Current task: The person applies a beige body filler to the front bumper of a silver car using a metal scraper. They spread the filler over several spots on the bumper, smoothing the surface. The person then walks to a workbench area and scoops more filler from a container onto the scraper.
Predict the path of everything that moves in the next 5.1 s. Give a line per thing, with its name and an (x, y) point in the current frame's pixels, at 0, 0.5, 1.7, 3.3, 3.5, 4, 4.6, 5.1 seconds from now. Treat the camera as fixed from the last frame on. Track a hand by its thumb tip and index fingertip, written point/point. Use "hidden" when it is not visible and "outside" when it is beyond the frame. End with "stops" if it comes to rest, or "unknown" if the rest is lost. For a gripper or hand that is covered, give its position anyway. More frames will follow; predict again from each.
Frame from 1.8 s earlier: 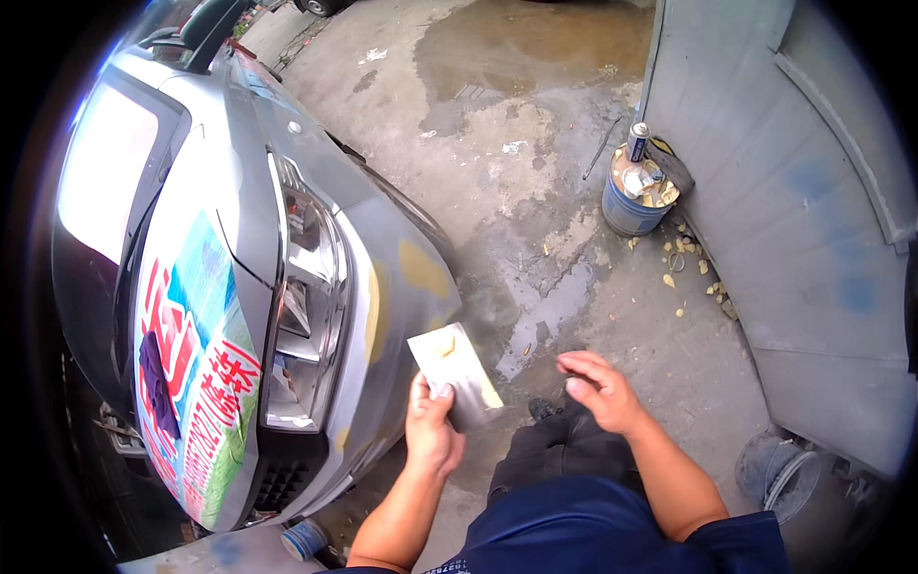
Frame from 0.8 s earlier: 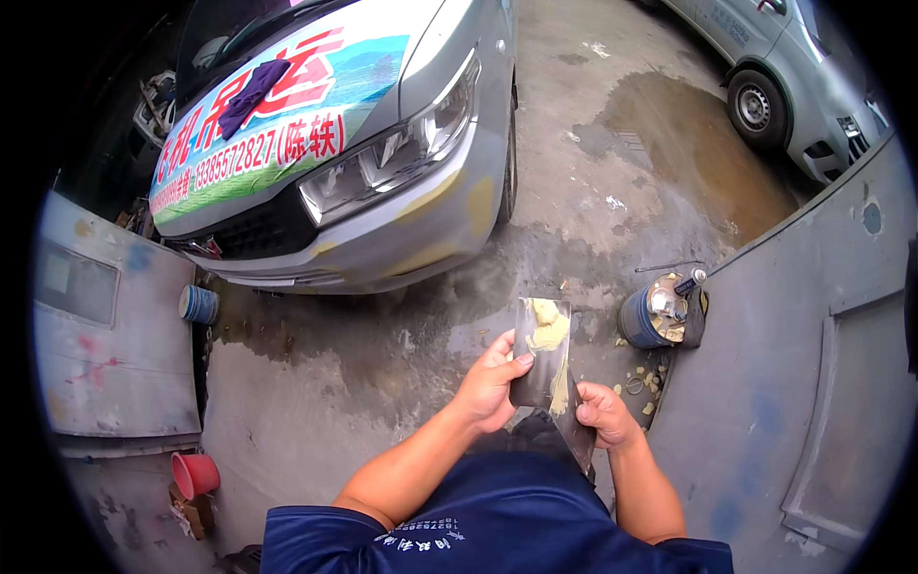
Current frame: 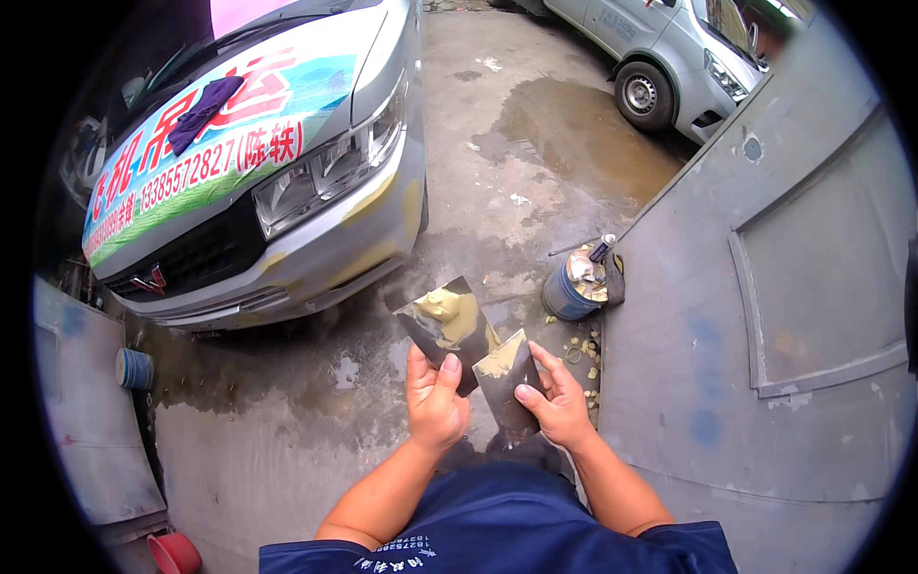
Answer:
metal scraper with a blob of beige filler: (449, 333) (550, 376) (528, 512) outside outside outside outside outside
metal scraper with a filler-smeared edge: (511, 385) (578, 401) (589, 514) outside outside outside outside outside
left hand: (455, 362)/(436, 321) (546, 405)/(546, 366) (520, 506)/(537, 485) outside outside outside outside outside
right hand: (519, 389)/(528, 344) (581, 398)/(586, 349) (589, 535)/(590, 524) outside outside outside outside outside

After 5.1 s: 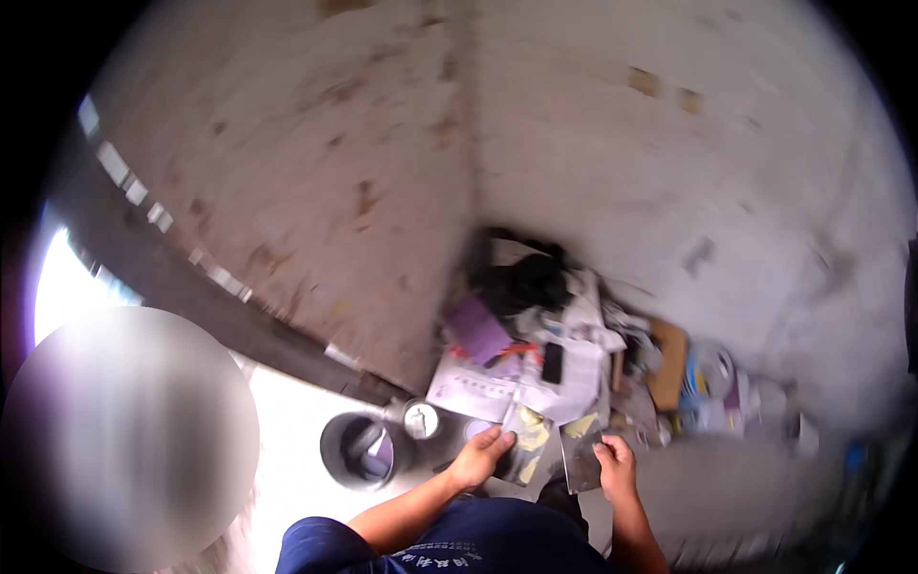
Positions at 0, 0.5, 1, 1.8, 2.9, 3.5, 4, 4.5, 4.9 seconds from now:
metal scraper with a blob of beige filler: (522, 443) (551, 487) (535, 534) (470, 499) (460, 506) (463, 511) (478, 498) (472, 490) (477, 483)
metal scraper with a filler-smeared edge: (582, 453) (535, 442) (495, 533) (446, 506) (437, 514) (440, 517) (452, 496) (488, 460) (485, 470)
small round can lid: (478, 429) (478, 429) (478, 429) (477, 435) (479, 434) (478, 447) (502, 465) stops
left hand: (510, 440)/(520, 436) (544, 493)/(542, 484) (532, 540)/(527, 532) (467, 502)/(467, 498) (456, 510)/(454, 505) (459, 514)/(458, 509) (474, 501)/(473, 497) (469, 492)/(465, 486) (480, 487)/(473, 481)
right hand: (593, 448)/(594, 444) (545, 434)/(546, 430) (521, 476)/(526, 475) (494, 441)/(466, 440) (493, 440)/(468, 434) (488, 460)/(466, 448) (483, 464)/(477, 463) (486, 457)/(476, 453) (482, 467)/(475, 463)

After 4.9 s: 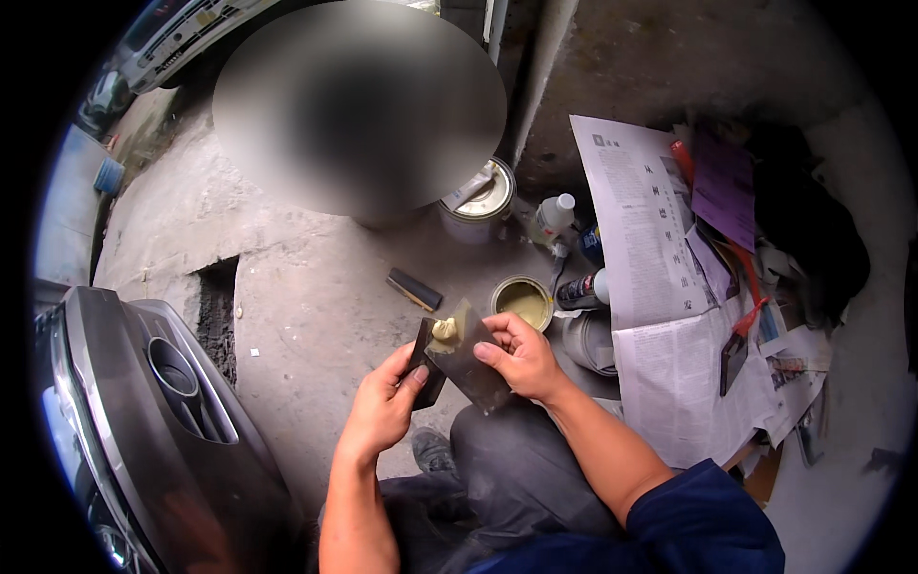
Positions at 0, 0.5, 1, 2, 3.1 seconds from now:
metal scraper with a blob of beige filler: (432, 359) (404, 366) (398, 364) (386, 344) (364, 348)
metal scraper with a filler-smeared edge: (472, 359) (523, 318) (536, 353) (444, 352) (452, 331)
left hand: (426, 372)/(430, 347) (390, 367)/(392, 347) (387, 362)/(390, 345) (387, 353)/(376, 336) (358, 360)/(346, 343)
right hand: (478, 347)/(476, 327) (524, 339)/(516, 316) (536, 380)/(536, 352) (472, 379)/(437, 355) (467, 334)/(456, 322)

